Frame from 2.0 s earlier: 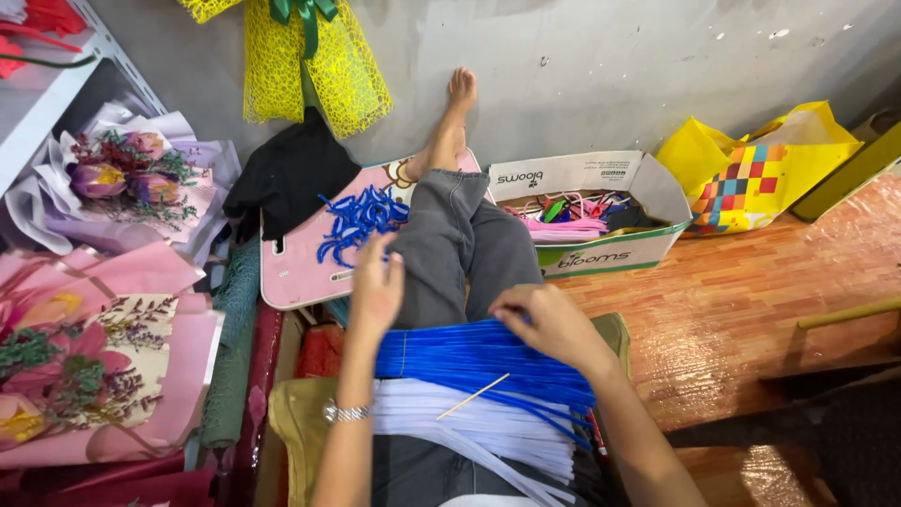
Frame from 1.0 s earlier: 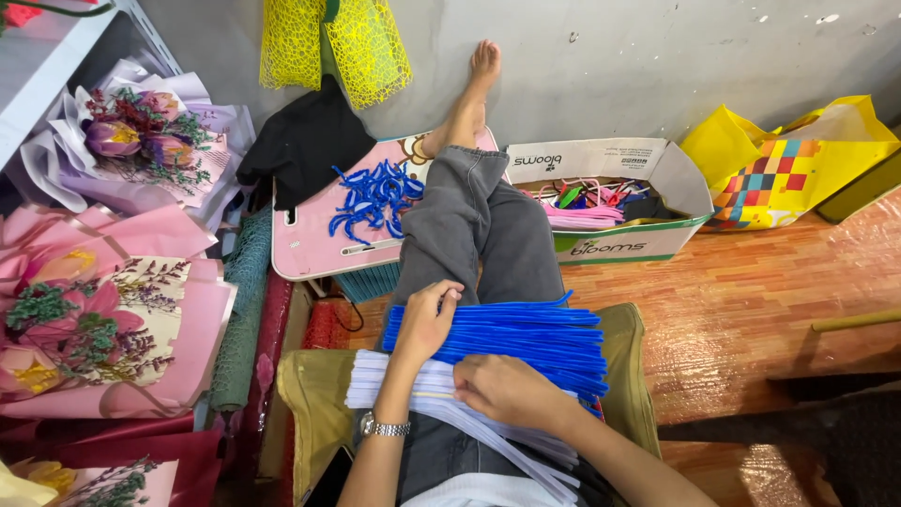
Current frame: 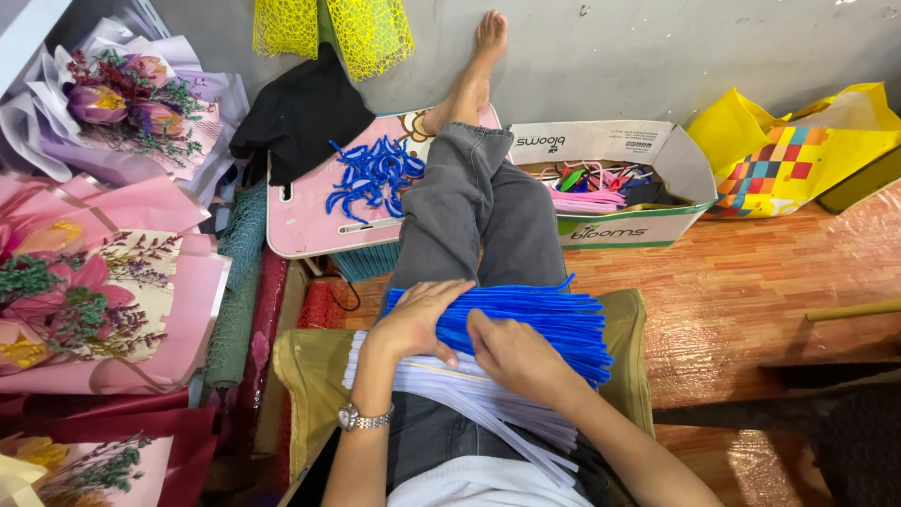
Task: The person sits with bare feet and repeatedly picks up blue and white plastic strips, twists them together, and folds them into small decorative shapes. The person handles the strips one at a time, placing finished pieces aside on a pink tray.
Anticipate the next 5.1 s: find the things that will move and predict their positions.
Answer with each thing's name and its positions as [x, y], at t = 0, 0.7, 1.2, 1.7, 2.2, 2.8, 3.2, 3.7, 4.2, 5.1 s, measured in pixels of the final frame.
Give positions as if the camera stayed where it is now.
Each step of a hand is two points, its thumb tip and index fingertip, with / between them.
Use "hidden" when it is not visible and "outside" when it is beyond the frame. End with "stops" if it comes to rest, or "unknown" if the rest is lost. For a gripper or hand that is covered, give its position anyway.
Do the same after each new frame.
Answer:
blue and white pipe cleaner pair: hidden hidden [526, 239] [495, 241] [495, 250] [484, 269] [469, 270] [509, 335] [570, 333] [586, 341]
left hand: [459, 369]/[473, 286] [453, 377]/[475, 290] [475, 304]/[464, 247] [460, 205]/[487, 191] [468, 211]/[490, 195] [424, 209]/[446, 212] [365, 203]/[388, 212] [457, 223]/[473, 234] [589, 316]/[606, 284] [592, 323]/[607, 315]
right hand: [479, 351]/[477, 342] [482, 349]/[474, 338] [595, 279]/[583, 288] [539, 279]/[524, 291] [536, 277]/[520, 293] [520, 297]/[504, 273] [567, 310]/[562, 296] [590, 326]/[592, 322] [582, 292]/[587, 292] [590, 307]/[606, 288]

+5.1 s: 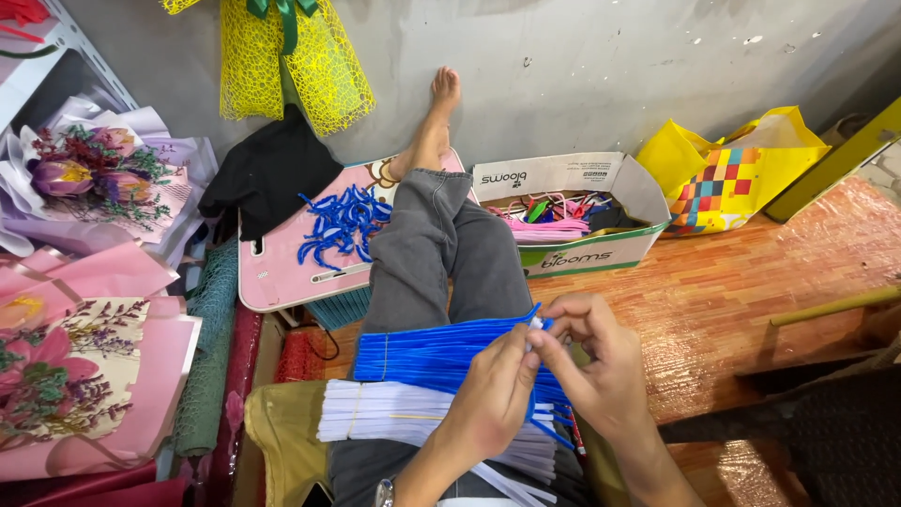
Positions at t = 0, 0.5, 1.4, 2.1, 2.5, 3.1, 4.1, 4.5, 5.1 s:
left hand: [536, 351]/[553, 343] [530, 349]/[544, 349] [535, 356]/[553, 349] [534, 355]/[549, 329] [533, 355]/[541, 351] [524, 355]/[531, 354] [526, 364]/[533, 357] [534, 372]/[540, 365] [531, 361]/[531, 362]
right hand: [535, 336]/[547, 318] [553, 335]/[548, 339] [543, 340]/[560, 326] [539, 342]/[543, 319] [533, 346]/[547, 320] [529, 349]/[544, 338] [535, 361]/[532, 343] [541, 356]/[540, 357] [532, 356]/[538, 339]

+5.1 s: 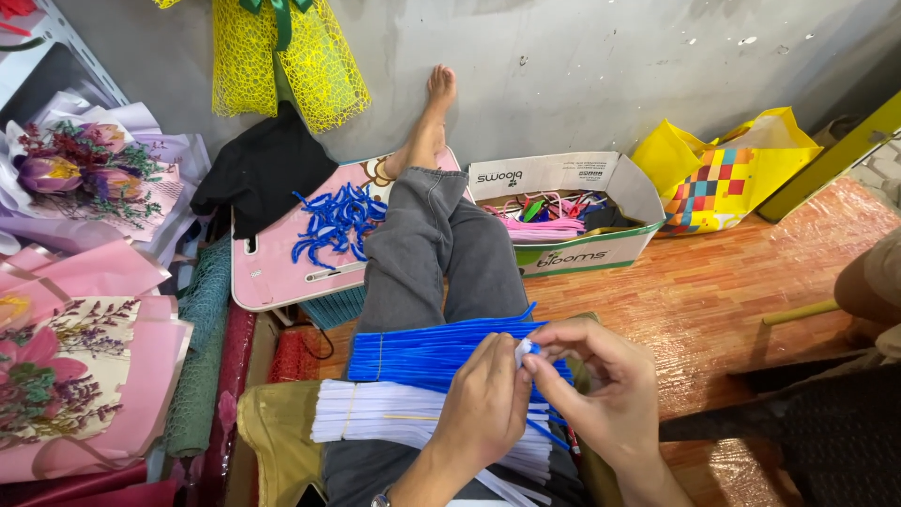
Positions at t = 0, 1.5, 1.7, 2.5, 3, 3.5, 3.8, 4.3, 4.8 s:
blue and white pipe cleaner pair: [524, 363] [517, 358] [517, 358] [440, 340] [432, 335] [433, 334] [426, 335] [402, 336] [408, 334]
left hand: [527, 363]/[526, 363] [524, 357]/[534, 329] [528, 351]/[537, 345] [385, 277]/[398, 303] [373, 269]/[386, 287] [386, 269]/[394, 292] [376, 270]/[386, 289] [339, 297]/[352, 313] [335, 303]/[359, 317]
right hand: [528, 358]/[534, 340] [522, 345]/[522, 338] [521, 345]/[523, 339] [488, 403]/[479, 387] [479, 382]/[474, 377] [482, 397]/[482, 386] [467, 408]/[467, 381] [457, 370]/[462, 362] [448, 374]/[449, 321]

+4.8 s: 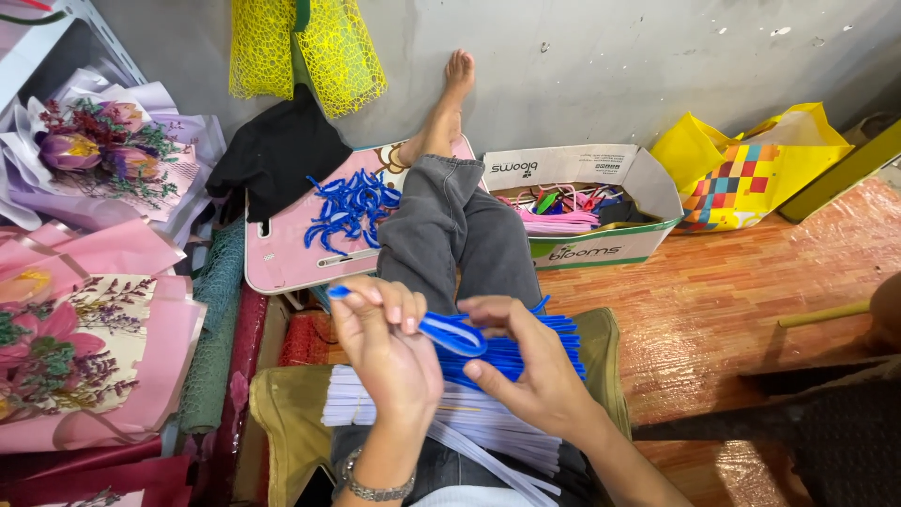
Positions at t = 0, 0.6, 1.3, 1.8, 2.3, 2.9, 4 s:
blue and white pipe cleaner pair: [425, 324] [442, 322] [423, 328] [424, 327] [420, 324] [418, 332] [407, 329]
left hand: [353, 290]/[376, 304] [411, 299]/[420, 324] [372, 303]/[381, 329] [362, 299]/[381, 326] [358, 300]/[372, 324] [369, 318]/[374, 336] [331, 320]/[354, 335]
right hand: [465, 365]/[466, 312] [489, 334]/[474, 346] [472, 348]/[459, 340] [473, 345]/[453, 332] [480, 355]/[459, 336] [476, 337]/[470, 357] [489, 335]/[481, 359]

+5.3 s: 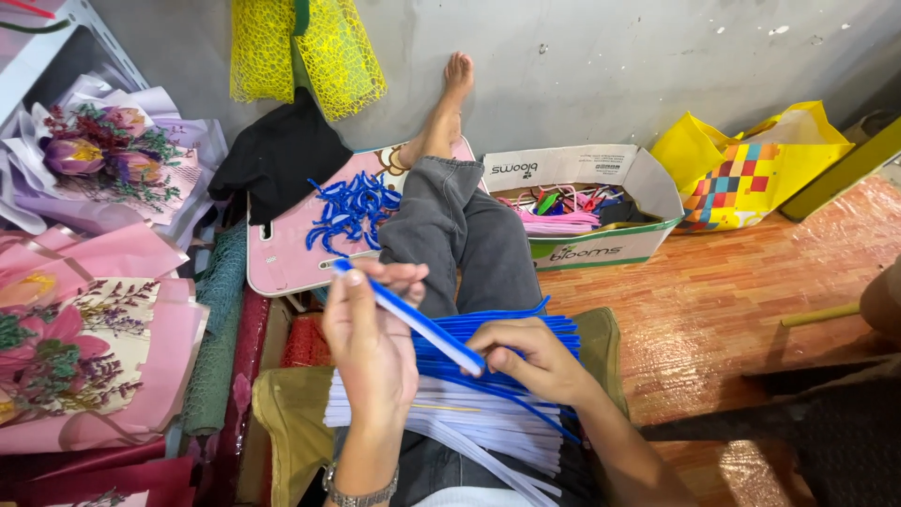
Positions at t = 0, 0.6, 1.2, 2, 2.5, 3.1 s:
blue and white pipe cleaner pair: [411, 318] [452, 340] [455, 345] [475, 309] [483, 298] [462, 312]
left hand: [353, 272]/[381, 272] [440, 272]/[467, 273] [445, 279]/[468, 286] [466, 282]/[494, 299] [491, 298]/[503, 314] [436, 302]/[452, 324]
right hand: [494, 359]/[467, 367] [469, 359]/[455, 355] [471, 363]/[459, 367] [472, 336]/[483, 335] [475, 328]/[484, 331] [481, 325]/[489, 311]

